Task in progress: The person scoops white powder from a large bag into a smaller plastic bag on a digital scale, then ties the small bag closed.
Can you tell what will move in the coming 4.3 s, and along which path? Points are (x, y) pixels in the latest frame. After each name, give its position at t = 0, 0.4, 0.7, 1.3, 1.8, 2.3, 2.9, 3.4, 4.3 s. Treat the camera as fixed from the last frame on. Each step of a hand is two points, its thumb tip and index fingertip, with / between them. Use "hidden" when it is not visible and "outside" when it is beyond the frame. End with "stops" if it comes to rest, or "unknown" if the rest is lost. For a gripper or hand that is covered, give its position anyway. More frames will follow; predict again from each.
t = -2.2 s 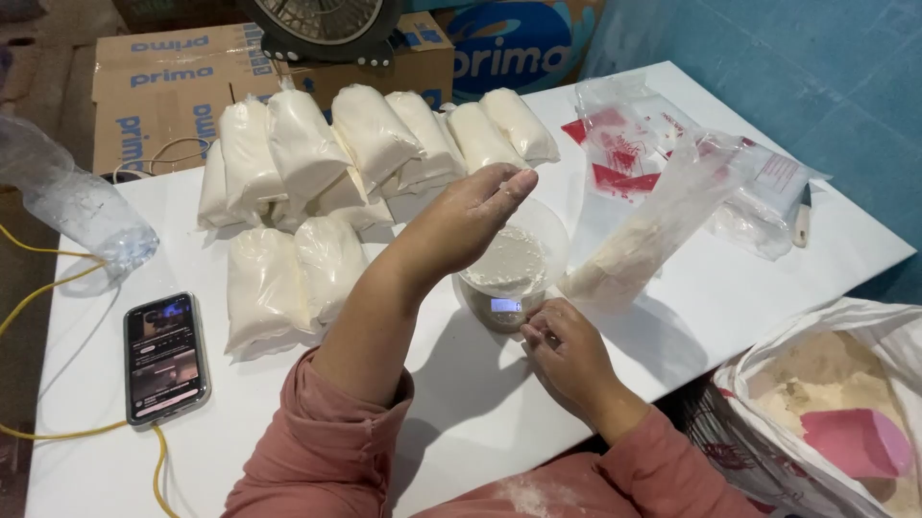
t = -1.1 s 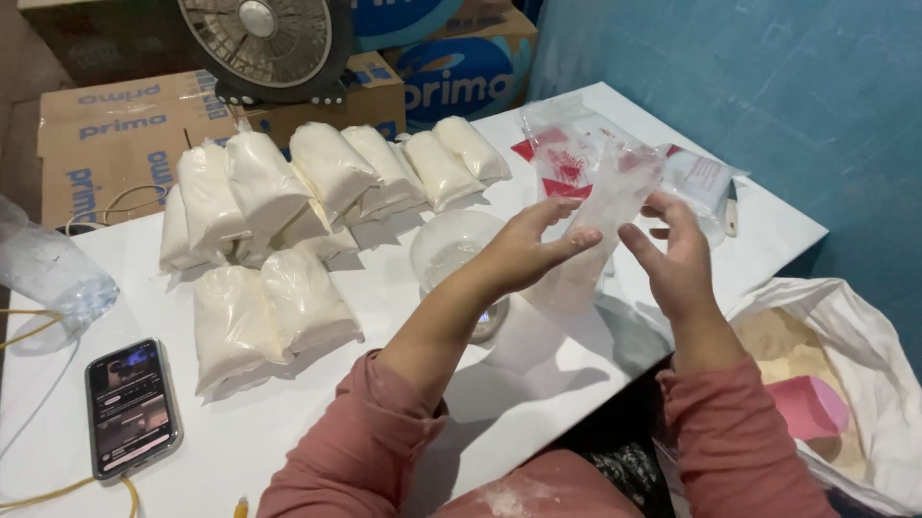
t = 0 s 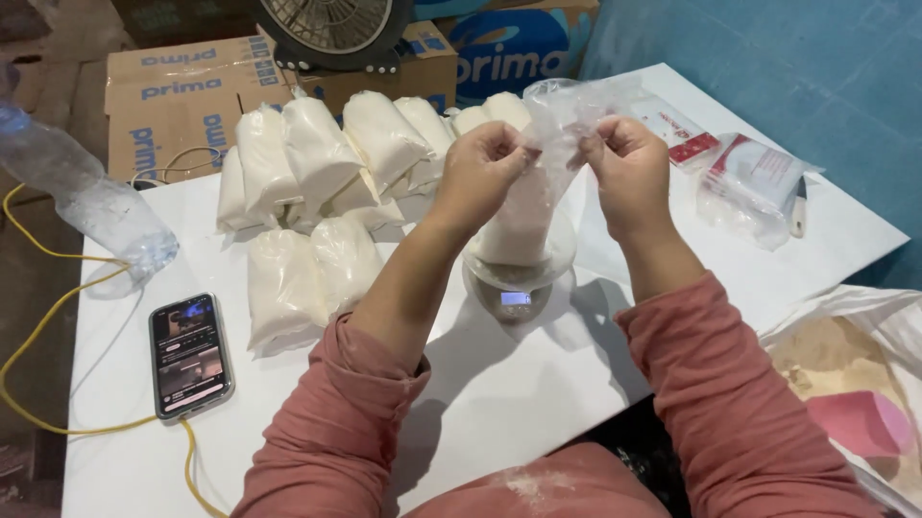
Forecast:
pink plastic scoop: (859, 423) (859, 423) (859, 423) (859, 423) (859, 423) (861, 405) (880, 372) (846, 383) outside
left hand: (536, 149)/(525, 162) (477, 137)/(471, 93) (489, 162)/(484, 108) (503, 178)/(501, 116) (719, 302)/(733, 184) outside (841, 312)/(828, 301) (840, 331)/(826, 309) outside/(909, 344)
right hand: (580, 133)/(583, 147) (640, 132)/(611, 102) (657, 158)/(616, 125) (633, 176)/(604, 148) (863, 270)/(840, 220) (857, 395)/(877, 369) (918, 367)/outside (887, 366)/(887, 377) outside

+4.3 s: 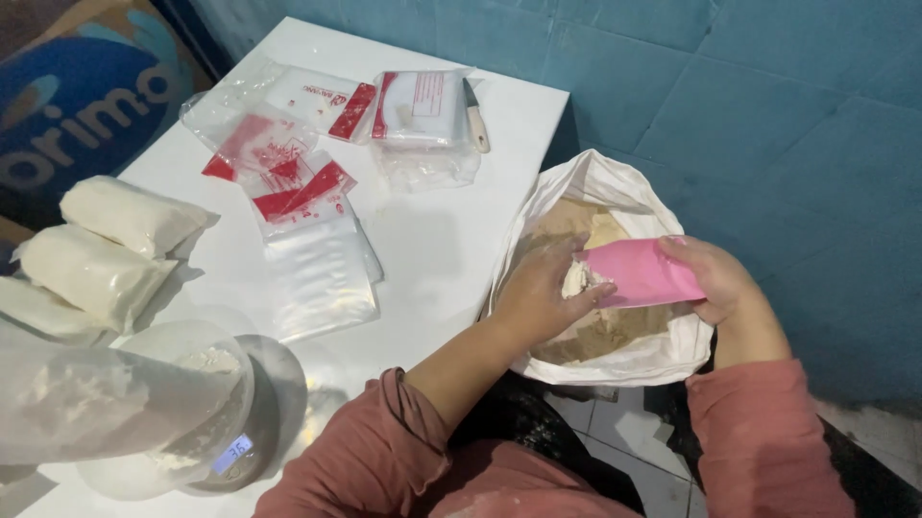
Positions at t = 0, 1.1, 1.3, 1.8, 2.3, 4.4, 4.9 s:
pink plastic scoop: (641, 272) (601, 215) (523, 201) (133, 169) outside hidden hidden
left hand: (615, 286)/(587, 235) (123, 493)/(147, 245) unknown
right hand: (659, 239)/(653, 250) (635, 197)/(598, 203) (569, 175)/(542, 175) (202, 71)/(194, 119) (38, 64)/(78, 88) unknown

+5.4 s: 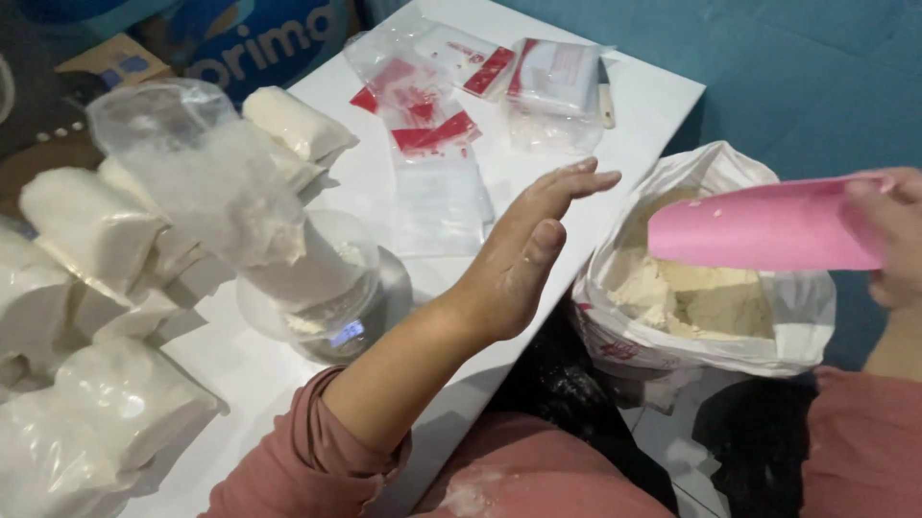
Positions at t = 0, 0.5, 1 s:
pink plastic scoop: (771, 227) (693, 259) (743, 251)
left hand: (552, 230)/(611, 182) (645, 196)/(678, 187) (622, 175)/(661, 168)
right hand: (833, 202)/(831, 199) (745, 234)/(737, 243) (806, 224)/(799, 233)

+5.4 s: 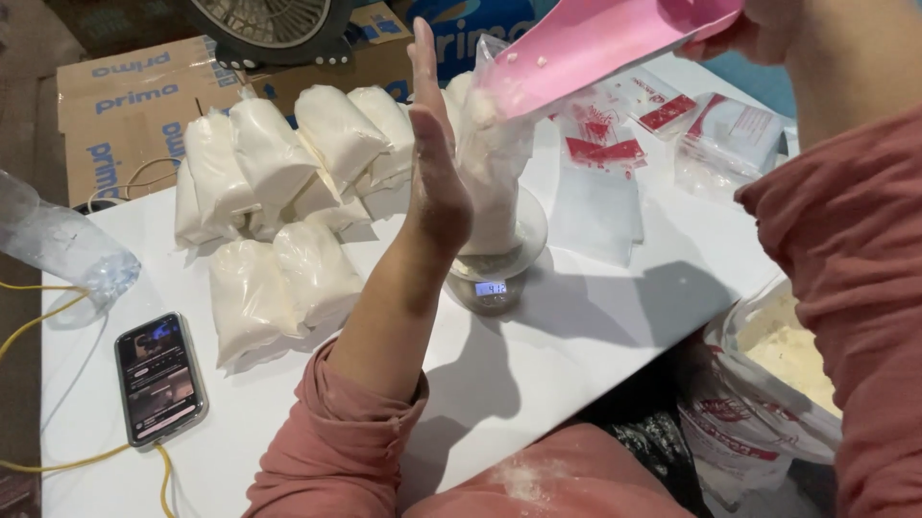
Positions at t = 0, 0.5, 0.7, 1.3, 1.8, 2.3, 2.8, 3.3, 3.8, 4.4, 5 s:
clear plastic bag partly filled with white powder: (494, 165) (494, 165) (494, 165) (494, 165) (494, 165) (494, 165) (494, 165) (483, 174) (569, 129) (630, 240) (618, 248)
pink plastic scoop: hidden hidden hidden outside (803, 353) stops
left hand: (412, 115)/(420, 31) (449, 110)/outside (528, 159)/outside (915, 207)/(919, 164) outside outside (778, 242)/(805, 153) (456, 85)/(464, 97) (537, 12)/(526, 28) (586, 182)/(570, 208) (620, 243)/(618, 180)

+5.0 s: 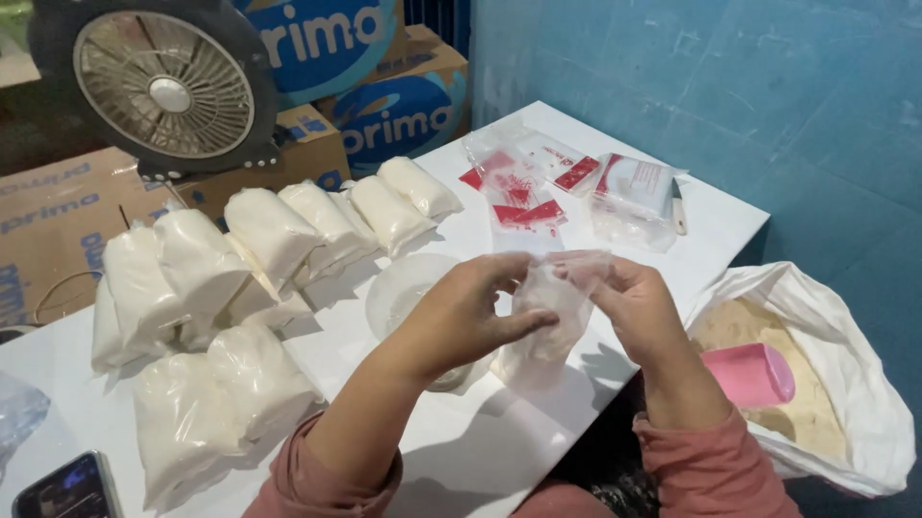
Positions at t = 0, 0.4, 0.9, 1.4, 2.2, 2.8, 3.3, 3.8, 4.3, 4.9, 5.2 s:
clear plastic bag partly filled with white powder: (547, 319) (549, 318) (549, 335) (553, 335) (540, 329) (526, 328) (541, 310) (538, 311) stops
left hand: (548, 314)/(538, 256) (542, 288)/(527, 268) (528, 310)/(531, 310) (537, 292)/(533, 303) (521, 288)/(520, 288) (515, 277)/(513, 292) (525, 320)/(529, 302) (520, 322)/(527, 330) (512, 308)/(525, 311) (517, 326)/(523, 320) (518, 333)/(525, 324)
right hand: (567, 276)/(554, 265) (601, 268)/(563, 252) (583, 292)/(549, 278) (562, 297)/(543, 304) (572, 275)/(549, 292) (558, 282)/(537, 299) (562, 295)/(538, 306) (543, 313)/(533, 322) (572, 286)/(555, 304) (528, 315)/(528, 299) (531, 326)/(529, 305)

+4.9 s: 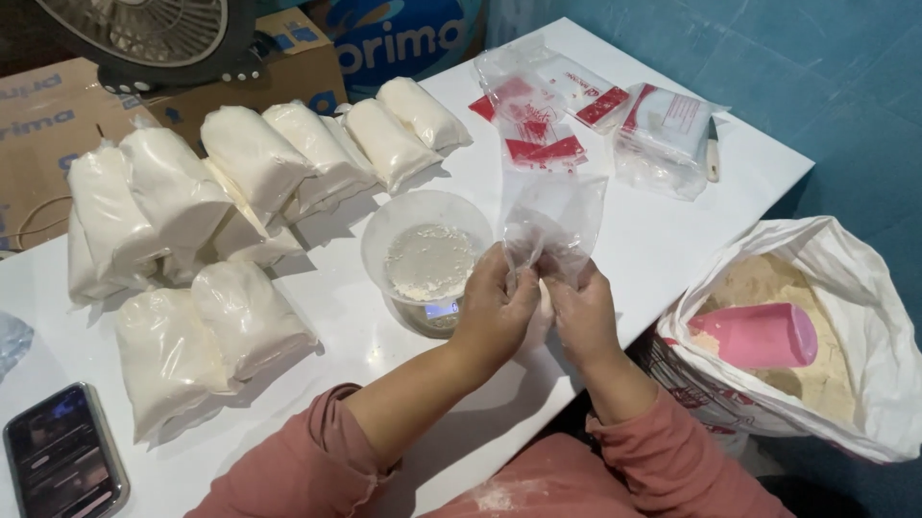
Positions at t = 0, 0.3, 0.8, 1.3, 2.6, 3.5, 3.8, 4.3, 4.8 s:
clear plastic bag partly filled with white powder: (547, 256) (547, 264) (543, 278) (551, 269) (558, 286) (565, 294) (566, 295) (560, 291) (554, 289)
left hand: (526, 273)/(533, 267) (526, 281)/(535, 271) (514, 255)/(530, 262) (535, 281)/(533, 256) (540, 287)/(532, 289) (548, 292)/(560, 287) (533, 292)/(551, 281) (525, 295)/(546, 268) (534, 293)/(549, 278)
right hand: (538, 261)/(539, 244) (540, 273)/(541, 250) (573, 231)/(544, 222) (547, 252)/(541, 264) (557, 269)/(539, 279) (580, 280)/(556, 296) (567, 278)/(543, 279) (547, 294)/(542, 267) (546, 276)/(529, 258)

